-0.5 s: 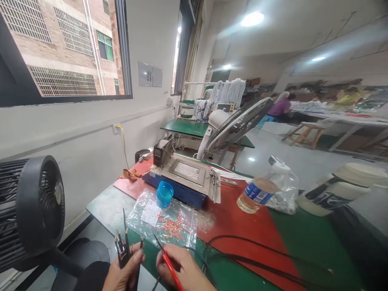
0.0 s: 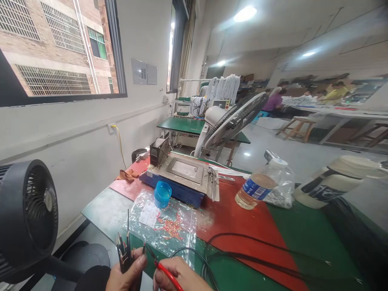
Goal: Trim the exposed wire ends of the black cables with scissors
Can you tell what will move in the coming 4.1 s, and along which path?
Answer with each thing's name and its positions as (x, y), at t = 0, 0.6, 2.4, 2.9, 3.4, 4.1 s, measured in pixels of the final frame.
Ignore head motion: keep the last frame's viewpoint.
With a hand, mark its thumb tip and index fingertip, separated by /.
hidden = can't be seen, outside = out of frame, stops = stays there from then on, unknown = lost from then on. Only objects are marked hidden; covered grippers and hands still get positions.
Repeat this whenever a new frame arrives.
red-handled scissors: (164, 269) (164, 264) outside outside (292, 274) (169, 262)
bunch of black cables: (123, 259) (125, 259) hidden (112, 265) (125, 276) (135, 277)
right hand: (156, 273)/outside (161, 258)/outside outside (377, 250)/(367, 253) unknown

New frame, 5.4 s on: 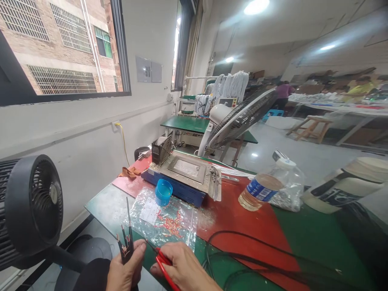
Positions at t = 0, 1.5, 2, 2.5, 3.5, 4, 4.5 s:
red-handled scissors: (161, 259) (163, 263) (170, 251) (164, 258) (164, 254) stops
bunch of black cables: (127, 251) (127, 256) (132, 260) (136, 265) stops
left hand: (145, 241)/(144, 241) (142, 247)/(145, 244) (148, 260)/(150, 256) (152, 262)/(155, 264) (153, 262)/(156, 269) (152, 262)/(155, 264) (151, 262)/(153, 258)
right hand: (153, 271)/(171, 269) (151, 269)/(172, 269) (158, 246)/(163, 266) (153, 266)/(164, 273) (155, 253)/(158, 273) (158, 248)/(157, 272) (156, 247)/(158, 268)

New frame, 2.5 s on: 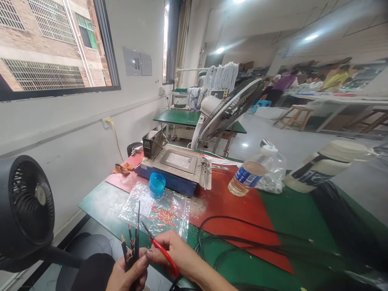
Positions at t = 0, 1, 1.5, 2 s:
right hand: (147, 256)/(158, 261) (148, 243)/(152, 261) (151, 239)/(151, 260) (149, 238)/(153, 256)

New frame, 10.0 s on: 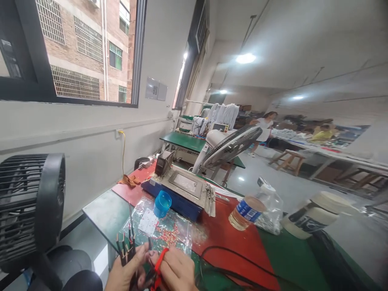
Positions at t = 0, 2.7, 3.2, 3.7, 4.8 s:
red-handled scissors: (158, 267) (157, 274) (225, 280) (293, 285) (168, 263)
bunch of black cables: (127, 255) (131, 263) (129, 270) (132, 272) (135, 257)
left hand: (147, 244)/(152, 249) (151, 256)/(152, 252) (144, 257)/(146, 247) (150, 262)/(150, 256) (152, 248)/(147, 245)
right hand: (157, 271)/(151, 258) (146, 289)/outside unknown

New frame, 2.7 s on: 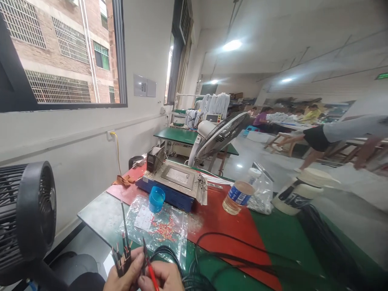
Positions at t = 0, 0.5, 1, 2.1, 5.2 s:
red-handled scissors: (150, 267) (215, 263) (278, 260) (161, 256) (168, 243)
bunch of black cables: (124, 260) (124, 267) (127, 268) (129, 254) (142, 259)
left hand: (142, 251)/(145, 247) (137, 253)/(140, 243) (143, 257)/(145, 251) (144, 243)/(142, 241) (156, 251)/(157, 253)

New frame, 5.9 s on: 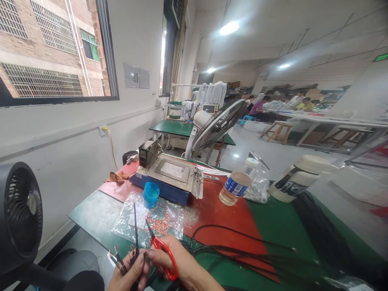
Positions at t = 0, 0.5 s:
left hand: (144, 252)/(147, 269) (151, 258)/(152, 262)

